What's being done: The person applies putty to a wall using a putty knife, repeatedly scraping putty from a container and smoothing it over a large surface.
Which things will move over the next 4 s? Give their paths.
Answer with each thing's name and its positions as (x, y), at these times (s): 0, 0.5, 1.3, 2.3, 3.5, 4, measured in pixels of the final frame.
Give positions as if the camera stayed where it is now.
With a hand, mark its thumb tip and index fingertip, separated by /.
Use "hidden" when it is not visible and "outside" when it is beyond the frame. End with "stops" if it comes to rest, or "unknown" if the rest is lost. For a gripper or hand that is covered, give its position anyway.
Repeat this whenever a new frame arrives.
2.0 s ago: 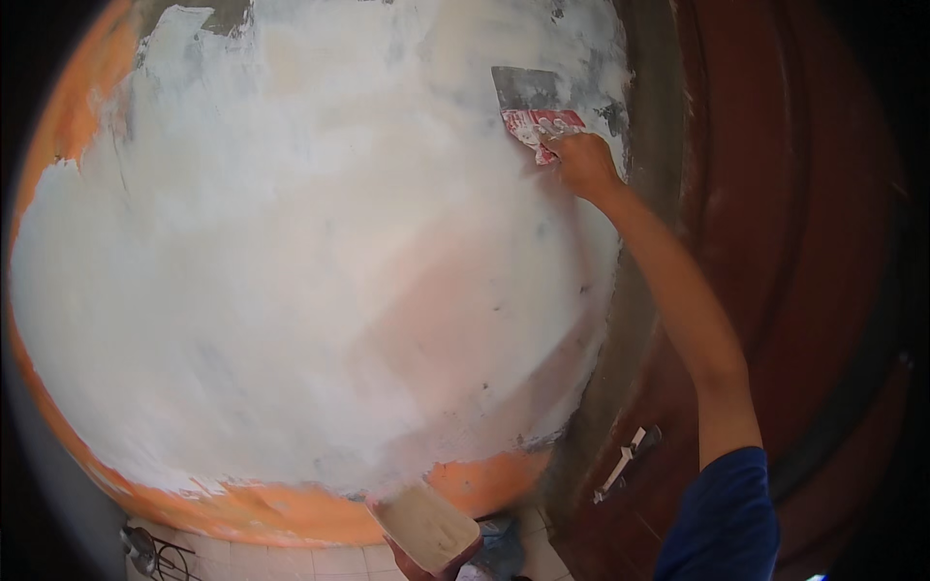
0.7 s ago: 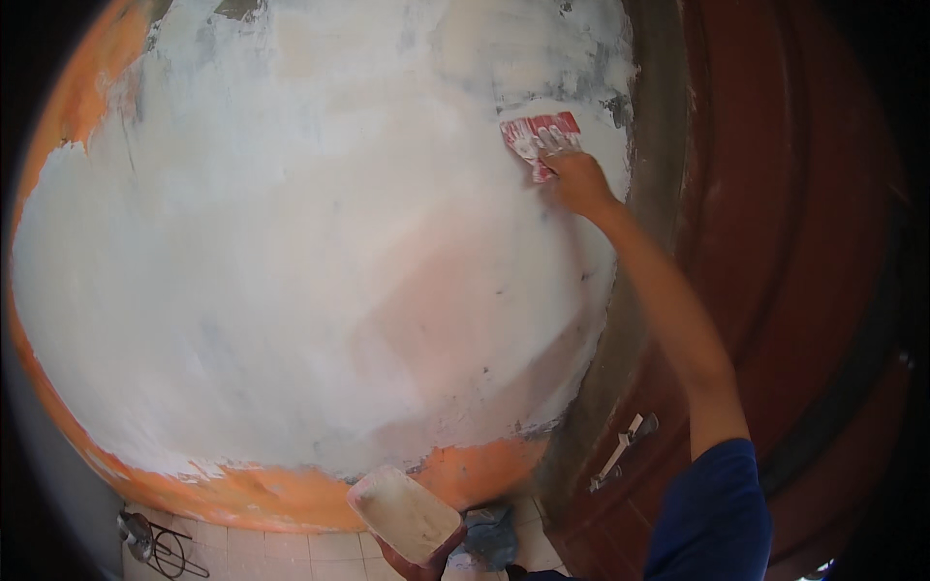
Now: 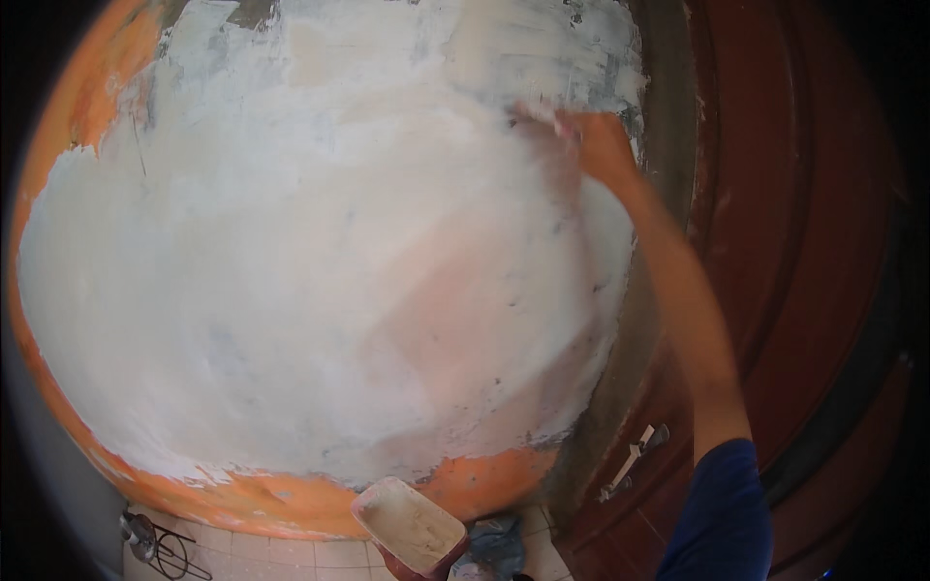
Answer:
red putty knife: (552, 121) (560, 161) (532, 80) (552, 100) (557, 75) (520, 144)
right hand: (571, 146)/(556, 118) (573, 172)/(559, 155) (542, 131)/(528, 105) (562, 125)/(551, 97) (563, 100)/(552, 68) (534, 158)/(514, 138)

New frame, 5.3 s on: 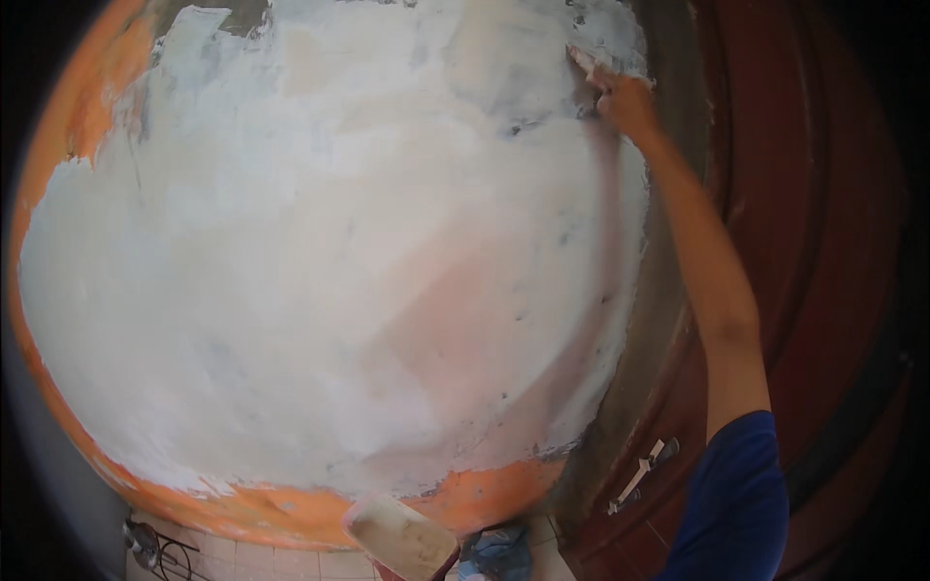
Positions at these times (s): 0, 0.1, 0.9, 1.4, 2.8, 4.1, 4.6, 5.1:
red putty knife: (593, 71) (594, 77) (512, 180) (514, 152) (503, 241) (520, 202) (604, 75) (636, 136)
pink rectangular putty container: (403, 537) (402, 536) (400, 538) (394, 547) (396, 541) (383, 541) (394, 533) (408, 532)
left hand: (375, 550)/(399, 524) (373, 549)/(397, 524) (372, 549)/(391, 528) (365, 560)/(387, 537) (365, 552)/(387, 528) (355, 553)/(376, 527) (364, 548)/(382, 526) (370, 543)/(395, 521)
right hand: (599, 98)/(593, 83) (602, 109)/(595, 91) (519, 231)/(504, 189) (515, 204)/(506, 186) (507, 257)/(497, 234) (526, 244)/(516, 219) (618, 97)/(607, 71) (644, 155)/(639, 132)

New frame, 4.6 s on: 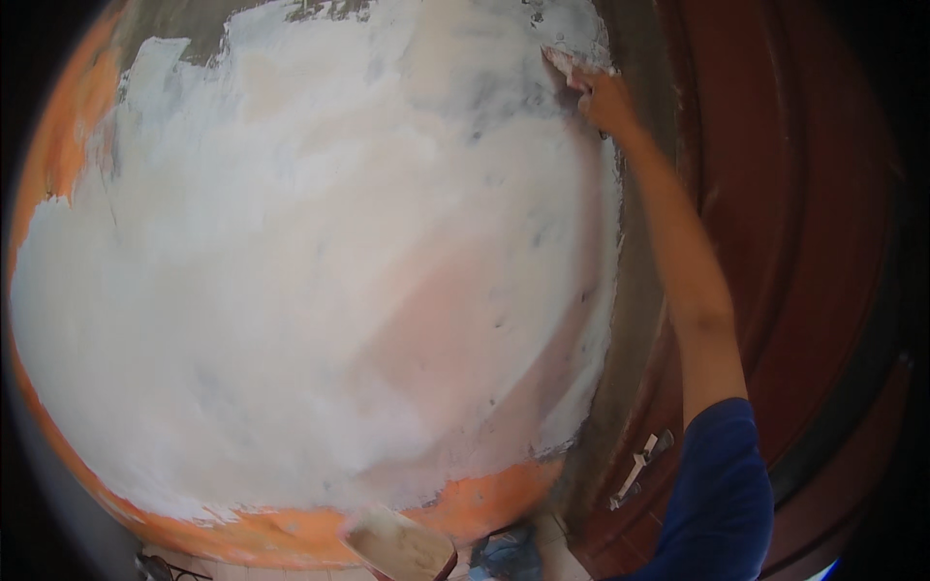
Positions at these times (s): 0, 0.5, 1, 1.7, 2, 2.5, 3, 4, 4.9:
red putty knife: (573, 71) (610, 130) (574, 154) (606, 160) (614, 75) (596, 163) (597, 85) (587, 91) (559, 67)
right hand: (589, 93)/(576, 67) (620, 148)/(613, 126) (585, 175)/(573, 157) (621, 171)/(610, 147) (622, 102)/(617, 65) (601, 197)/(599, 169) (606, 105)/(601, 85) (592, 118)/(588, 95) (573, 93)/(560, 70)

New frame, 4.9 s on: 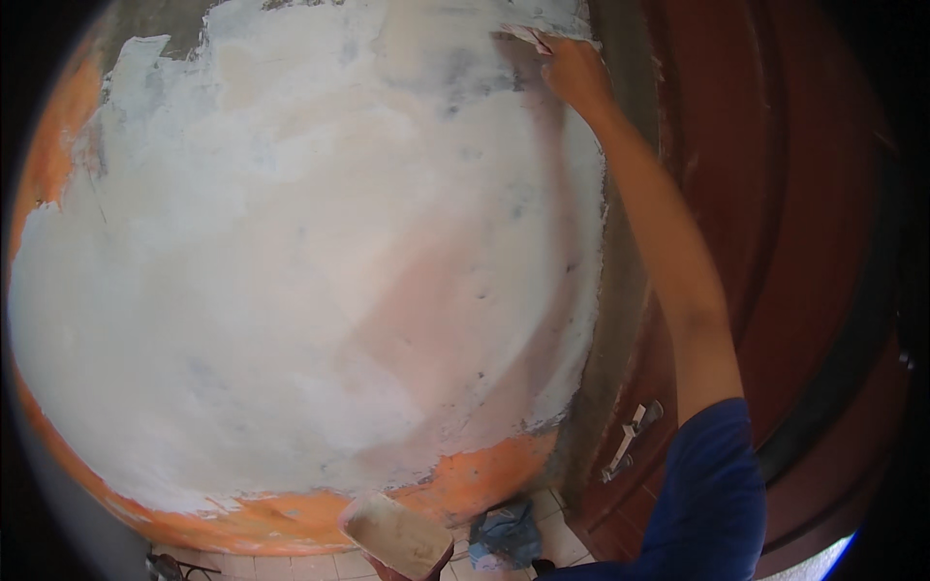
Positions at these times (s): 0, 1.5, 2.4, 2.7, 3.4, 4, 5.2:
red putty knife: (536, 41) (489, 137) (540, 493) (540, 489) (518, 510) stops
pink rectangular putty container: (398, 536) (409, 537) (485, 522) (503, 525) (502, 537) (513, 541) (518, 545)
left hand: (370, 548)/(389, 524) (414, 554)/(394, 527) (440, 527)/(466, 503) (456, 525)/(490, 505) (451, 542)/(481, 523) (462, 543)/(492, 526) (466, 546)/(492, 533)
right hand: (551, 66)/(537, 44) (500, 165)/(486, 134) (560, 495)/(557, 477) (553, 489)/(551, 474) (531, 512)/(529, 486) (535, 516)/(527, 491) (527, 524)/(524, 500)

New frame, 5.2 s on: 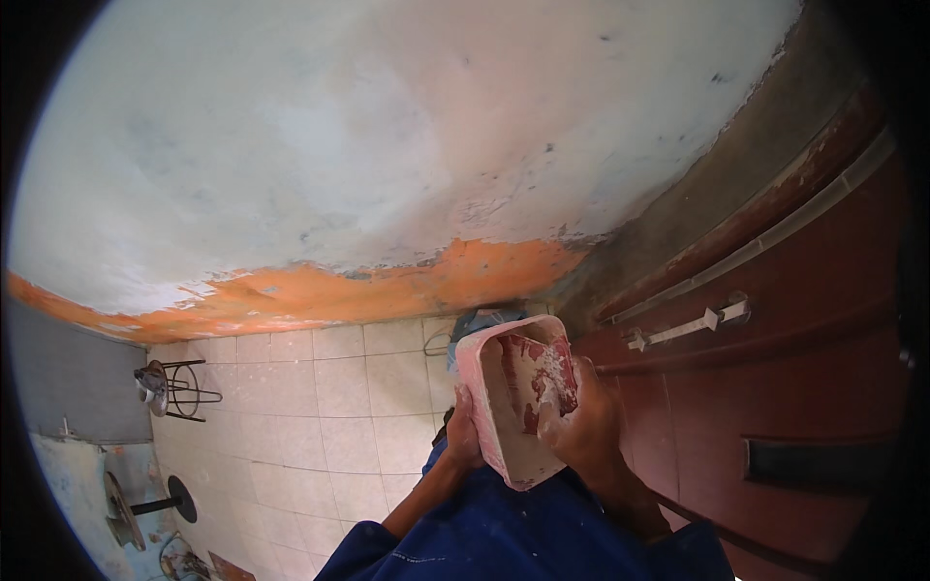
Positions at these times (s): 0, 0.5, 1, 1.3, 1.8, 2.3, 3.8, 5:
red putty knife: (541, 379) (525, 372) (504, 390) (536, 384) (571, 339) (651, 214) outside outside
pink rectangular putty container: (517, 401) (503, 392) (507, 393) (511, 393) (509, 352) (531, 314) (475, 327) (458, 328)
left hand: (457, 385)/(491, 371) (439, 376)/(480, 357) (444, 380)/(481, 361) (446, 375)/(485, 358) (449, 343)/(488, 317) (467, 301)/(532, 279) (414, 326)/(471, 296) (407, 329)/(462, 303)
right hand: (550, 396)/(559, 360) (539, 378)/(545, 354) (509, 409)/(510, 376) (552, 386)/(553, 357) (583, 355)/(589, 318) (668, 253)/(661, 213) (699, 8)/outside (750, 16)/outside

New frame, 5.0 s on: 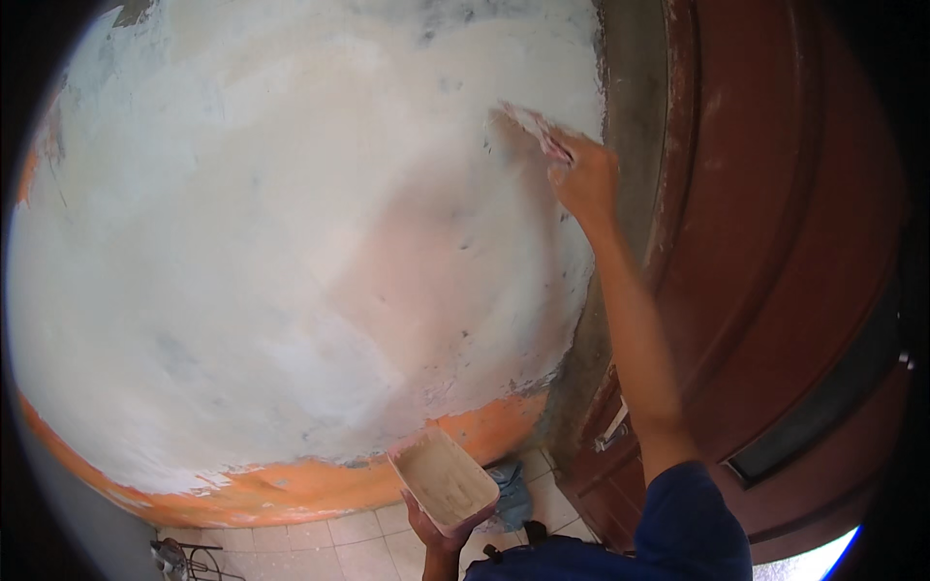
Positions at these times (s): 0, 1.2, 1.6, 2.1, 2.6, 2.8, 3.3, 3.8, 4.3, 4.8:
red putty knife: (538, 132) (513, 224) (509, 173) (510, 149) (523, 204) (511, 146) (518, 153) (523, 174) (494, 231) (510, 189)
pink rectangular putty container: (443, 481) (440, 480) (438, 488) (434, 491) (430, 492) (428, 495) (421, 492) (428, 493) (426, 490) (426, 505)
left hand: (406, 489)/(441, 463) (401, 488)/(435, 461) (402, 500)/(433, 472) (398, 502)/(429, 477) (398, 501)/(430, 477) (395, 506)/(422, 483) (386, 508)/(414, 481) (391, 505)/(421, 477) (388, 502)/(420, 476) (387, 517)/(417, 490)
right hand: (553, 168)/(545, 135) (538, 250)/(521, 217) (510, 219)/(502, 174) (523, 193)/(512, 152) (532, 234)/(521, 205) (514, 191)/(508, 154) (533, 180)/(523, 147) (533, 203)/(527, 165) (503, 265)/(493, 233) (502, 231)/(505, 203)

